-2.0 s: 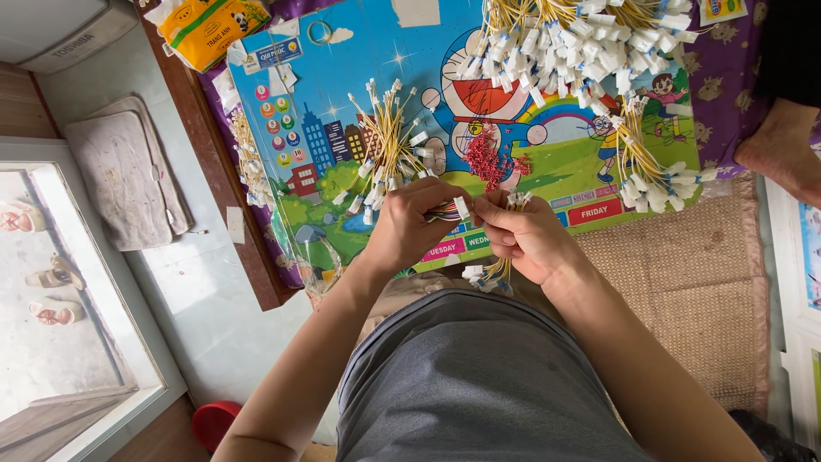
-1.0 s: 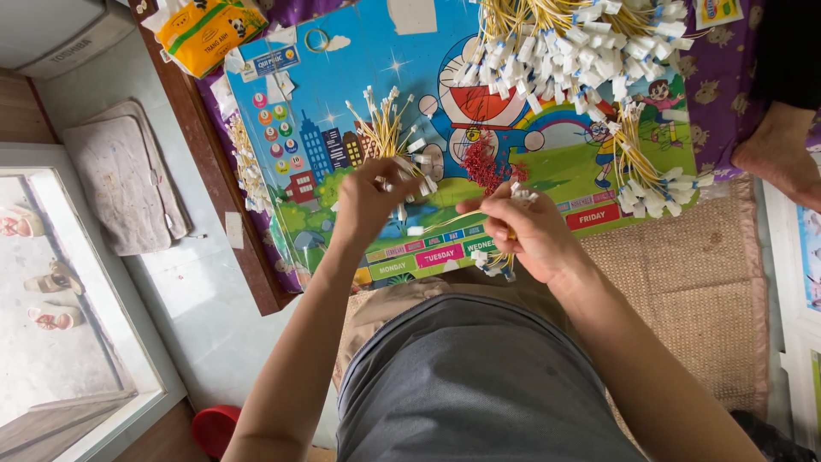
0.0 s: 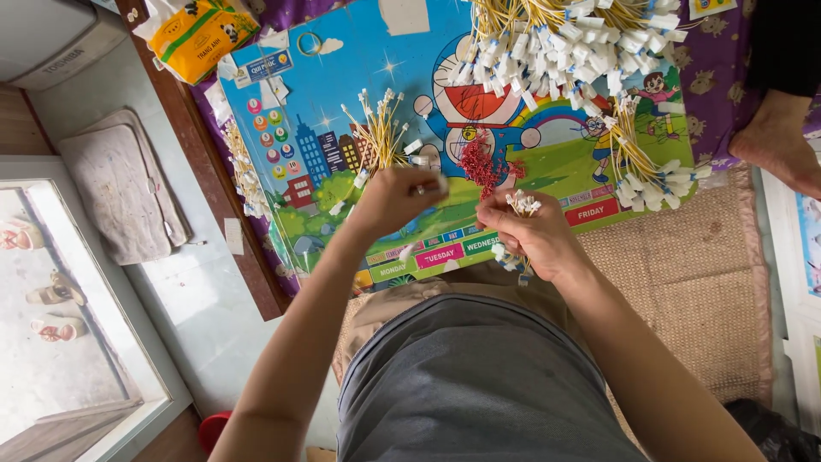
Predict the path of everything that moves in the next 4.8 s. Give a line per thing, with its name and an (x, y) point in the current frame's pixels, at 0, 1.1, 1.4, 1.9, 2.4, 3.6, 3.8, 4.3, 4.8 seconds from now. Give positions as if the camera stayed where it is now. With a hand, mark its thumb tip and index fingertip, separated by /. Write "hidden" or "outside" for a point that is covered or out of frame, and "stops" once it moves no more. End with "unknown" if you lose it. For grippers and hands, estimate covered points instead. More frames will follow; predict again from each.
white connector with multicolored wires: (432, 186) (457, 197) (451, 201) (455, 220) (447, 210) (376, 164) (376, 163) (454, 166) (483, 122)
yellow wire with white plugs: (439, 232) hidden hidden hidden hidden (498, 207) (521, 193) hidden hidden
left hand: (445, 197)/(441, 192) (466, 204)/(471, 196) (460, 211)/(464, 204) (460, 216)/(471, 204) (471, 210)/(475, 209) (395, 166)/(377, 162) (392, 165)/(376, 166) (459, 173)/(458, 169) (475, 127)/(482, 119)
right hand: (479, 214)/(481, 206) (484, 202)/(471, 201) (485, 207)/(473, 189) (485, 211)/(475, 219) (482, 207)/(475, 216) (511, 168)/(498, 194) (527, 156)/(510, 185) (484, 197)/(478, 195) (480, 209)/(474, 208)

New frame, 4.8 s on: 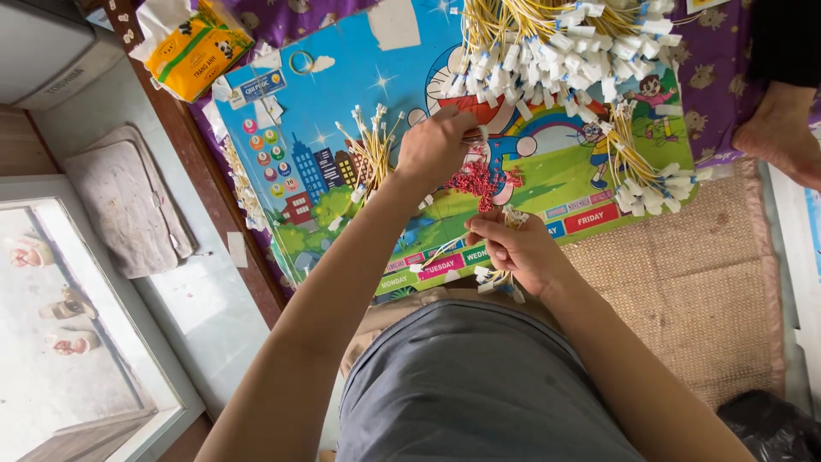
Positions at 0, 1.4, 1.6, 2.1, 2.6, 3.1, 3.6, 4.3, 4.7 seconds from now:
white connector with multicolored wires: (475, 135) (439, 206) (437, 211) (438, 232) (447, 237) (361, 174) (378, 164) (454, 147) (455, 147)
bunch of yellow wires with white plugs: (508, 250) (504, 242) (506, 247) (508, 251) (512, 249) (510, 243) (518, 235) (510, 246) (512, 242)
left hand: (466, 140)/(473, 132) (446, 218)/(449, 203) (447, 225)/(446, 219) (448, 234)/(459, 221) (446, 242)/(464, 227) (386, 175)/(364, 177) (384, 170)/(374, 169) (458, 162)/(454, 151) (448, 161)/(449, 154)
right hand: (473, 226)/(468, 225) (471, 221)/(462, 199) (467, 219)/(461, 220) (468, 232)/(461, 230) (467, 233)/(461, 234) (477, 221)/(487, 230) (508, 179)/(490, 195) (482, 226)/(478, 221) (481, 221)/(486, 223)

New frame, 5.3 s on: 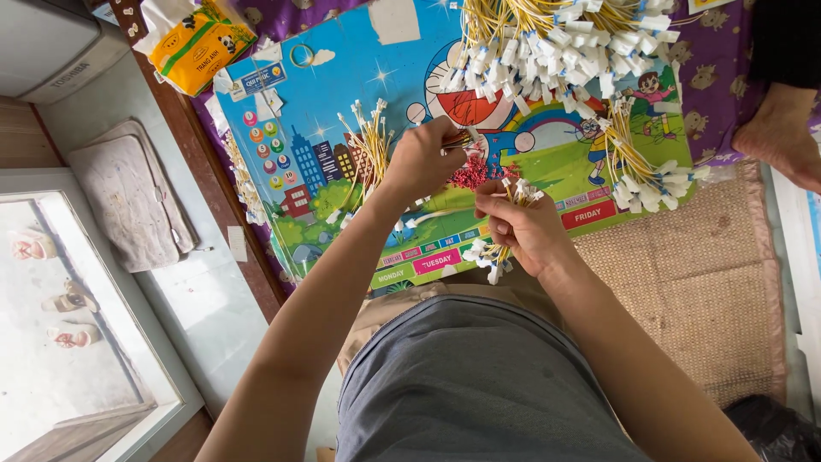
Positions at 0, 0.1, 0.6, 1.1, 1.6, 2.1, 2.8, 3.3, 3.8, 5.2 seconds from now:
white connector with multicolored wires: (459, 140) (459, 146) (442, 204) (438, 208) (445, 223) (371, 171) (404, 201) (443, 149) (438, 144) (440, 187)
bunch of yellow wires with white plugs: (508, 228) (507, 228) (497, 231) (491, 239) (500, 236) (498, 231) (496, 225) (507, 233) (501, 229) (494, 230)
yellow wire with white plugs: hidden hidden hidden hidden hidden hidden (403, 243) (450, 229) (436, 234) hidden
left hand: (461, 151)/(454, 147) (466, 159)/(455, 156) (447, 217)/(454, 203) (450, 218)/(452, 207) (447, 226)/(454, 211) (388, 175)/(373, 176) (421, 219)/(413, 223) (443, 162)/(443, 153) (436, 155)/(440, 152) (449, 197)/(448, 190)
right hand: (478, 202)/(479, 198) (478, 201)/(477, 199) (460, 214)/(466, 196) (460, 209)/(456, 215) (458, 215)/(452, 215) (480, 192)/(483, 204) (462, 188)/(458, 164) (479, 215)/(481, 211) (469, 201)/(466, 196) (463, 199)/(457, 199)

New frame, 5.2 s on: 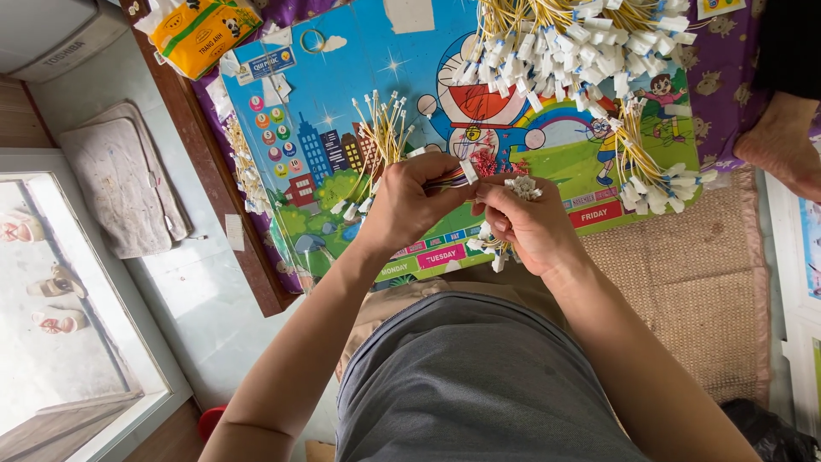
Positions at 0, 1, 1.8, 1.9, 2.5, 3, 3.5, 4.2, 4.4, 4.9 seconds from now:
white connector with multicolored wires: (457, 177) (450, 203) (455, 210) (417, 175) (388, 154) (438, 207) (470, 130) (467, 183) (470, 195) (460, 199)
bunch of yellow wires with white plugs: (509, 222) (510, 232) (505, 232) (506, 229) (525, 223) (508, 210) (520, 225) (513, 228) (514, 235) (527, 226)
left hand: (466, 187)/(465, 180) (456, 203)/(467, 191) (467, 216)/(475, 197) (452, 189)/(446, 176) (406, 164)/(390, 163) (444, 216)/(442, 212) (460, 139)/(457, 140) (474, 194)/(473, 178) (475, 205)/(480, 188) (469, 209)/(474, 196)
right hand: (479, 190)/(472, 190) (473, 204)/(467, 208) (473, 209)/(465, 211) (476, 196)/(471, 202) (505, 174)/(497, 174) (474, 181)/(473, 171) (477, 204)/(476, 196) (487, 195)/(475, 197) (492, 195)/(479, 195) (490, 206)/(497, 182)

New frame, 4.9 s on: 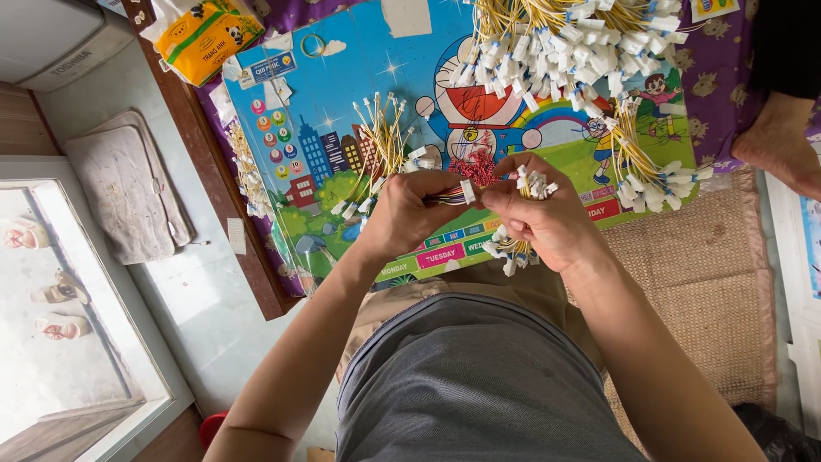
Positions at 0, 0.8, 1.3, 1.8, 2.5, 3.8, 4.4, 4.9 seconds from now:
white connector with multicolored wires: (457, 194) (458, 202) (433, 179) (393, 153) (433, 146) (458, 175) (449, 189) (461, 190)
left hand: (465, 203)/(470, 191) (467, 214)/(475, 190) (456, 203)/(445, 191) (401, 155)/(398, 147) (431, 153)/(436, 146) (463, 186)/(470, 173) (467, 204)/(470, 184) (467, 195)/(471, 176)
right hand: (486, 200)/(493, 176) (483, 199)/(480, 198) (498, 184)/(484, 192) (508, 174)/(503, 169) (502, 192)/(499, 191) (486, 183)/(486, 167) (483, 191)/(479, 191) (482, 189)/(479, 189)

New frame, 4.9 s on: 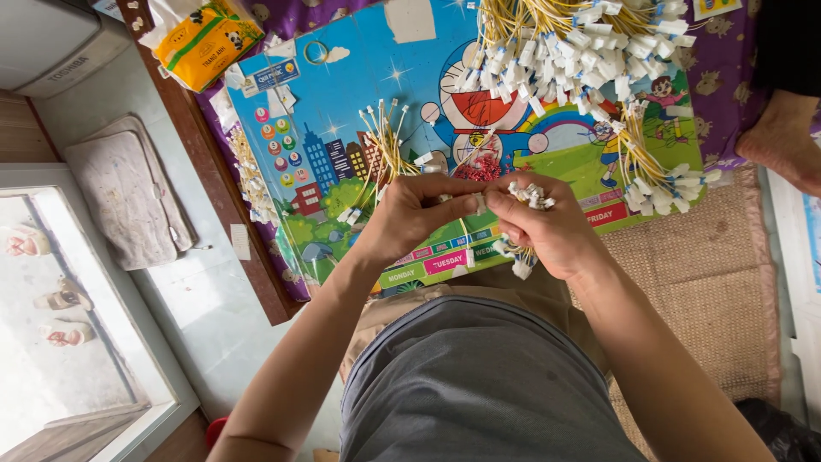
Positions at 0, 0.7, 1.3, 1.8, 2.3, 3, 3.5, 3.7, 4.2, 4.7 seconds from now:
white connector with multicolored wires: (472, 201) (465, 207) (455, 210) (460, 180) (473, 188) (472, 197) (466, 220) (467, 210) (477, 223) (484, 231)
bunch of yellow wires with white plugs: (523, 230) (553, 226) (528, 232) (531, 236) (529, 233) (536, 237) (526, 239) (529, 240) (530, 241) (539, 240)
left hand: (478, 207)/(482, 187) (446, 220)/(446, 217) (453, 213)/(456, 216) (453, 194)/(448, 187) (467, 196)/(472, 184) (484, 208)/(480, 204) (473, 213)/(485, 204) (486, 227)/(483, 206) (483, 221)/(493, 205) (486, 234)/(489, 222)
right hand: (492, 199)/(488, 199) (532, 174)/(538, 178) (486, 211)/(489, 211) (499, 216)/(495, 213) (494, 202)/(492, 204) (505, 208)/(503, 194) (492, 208)/(487, 206) (497, 211)/(490, 207) (494, 220)/(490, 213) (492, 216)/(489, 213)

